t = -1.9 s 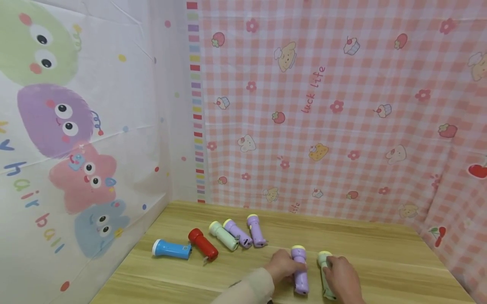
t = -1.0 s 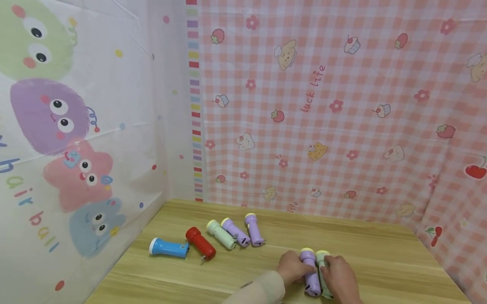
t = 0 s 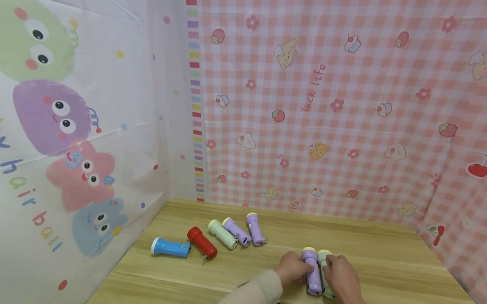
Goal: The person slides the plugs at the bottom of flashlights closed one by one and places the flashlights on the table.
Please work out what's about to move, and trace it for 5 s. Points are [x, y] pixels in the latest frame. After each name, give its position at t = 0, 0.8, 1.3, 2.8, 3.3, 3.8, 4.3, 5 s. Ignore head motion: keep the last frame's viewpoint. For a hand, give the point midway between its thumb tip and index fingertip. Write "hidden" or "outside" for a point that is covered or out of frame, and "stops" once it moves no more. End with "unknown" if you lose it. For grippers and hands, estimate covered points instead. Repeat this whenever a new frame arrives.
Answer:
blue flashlight: [171, 248] [171, 248] [171, 248] [171, 248] [173, 248] [174, 247] [177, 243] [179, 242]
left hand: [305, 266] [299, 259] [285, 248] [192, 235] [168, 245] [164, 243] [171, 241] [176, 234]

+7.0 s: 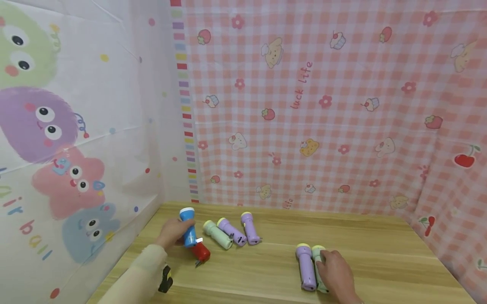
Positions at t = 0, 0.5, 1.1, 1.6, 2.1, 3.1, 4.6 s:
blue flashlight: [189, 228] [207, 229] [219, 230] [224, 230] [229, 232] [242, 234] [262, 236]
left hand: [191, 222] [209, 222] [219, 222] [226, 223] [230, 224] [241, 225] [261, 228]
right hand: [315, 254] [315, 253] [316, 253] [317, 252] [318, 252] [319, 250] [299, 247]

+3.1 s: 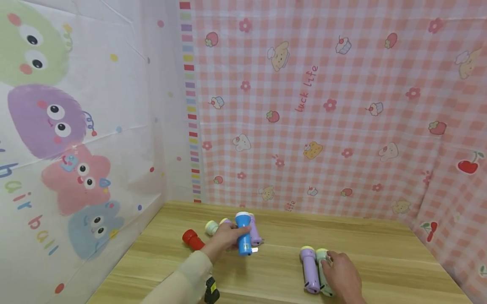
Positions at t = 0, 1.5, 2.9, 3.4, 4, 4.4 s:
blue flashlight: [244, 235] [265, 237] [271, 240] stops
left hand: [244, 225] [264, 229] [270, 231] [271, 233] stops
right hand: [321, 252] [301, 249] [273, 247] stops

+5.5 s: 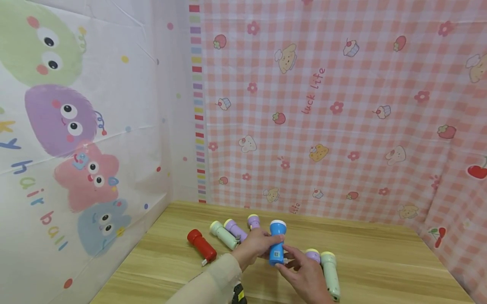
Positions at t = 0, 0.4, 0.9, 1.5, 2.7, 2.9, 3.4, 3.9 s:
right hand: [275, 250] [275, 250] [274, 250] [274, 249] [308, 244] [316, 247] [320, 255] [322, 257]

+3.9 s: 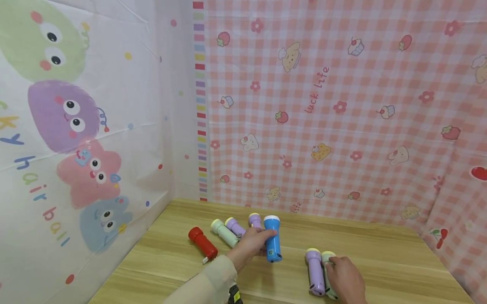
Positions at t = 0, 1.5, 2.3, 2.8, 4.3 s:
blue flashlight: [272, 239] [273, 249] [284, 263] [288, 267] [297, 269]
left hand: [271, 230] [275, 240] [281, 253] [283, 255] [290, 258]

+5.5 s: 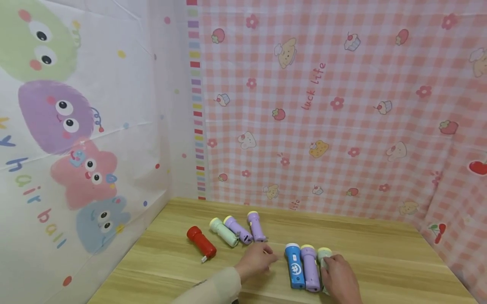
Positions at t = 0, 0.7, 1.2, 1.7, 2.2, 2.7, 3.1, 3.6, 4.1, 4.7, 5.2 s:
left hand: [273, 252] [256, 242] [239, 230] [211, 220] [195, 222] [189, 228] [188, 233] [196, 235] [199, 236] [201, 235] [205, 232]

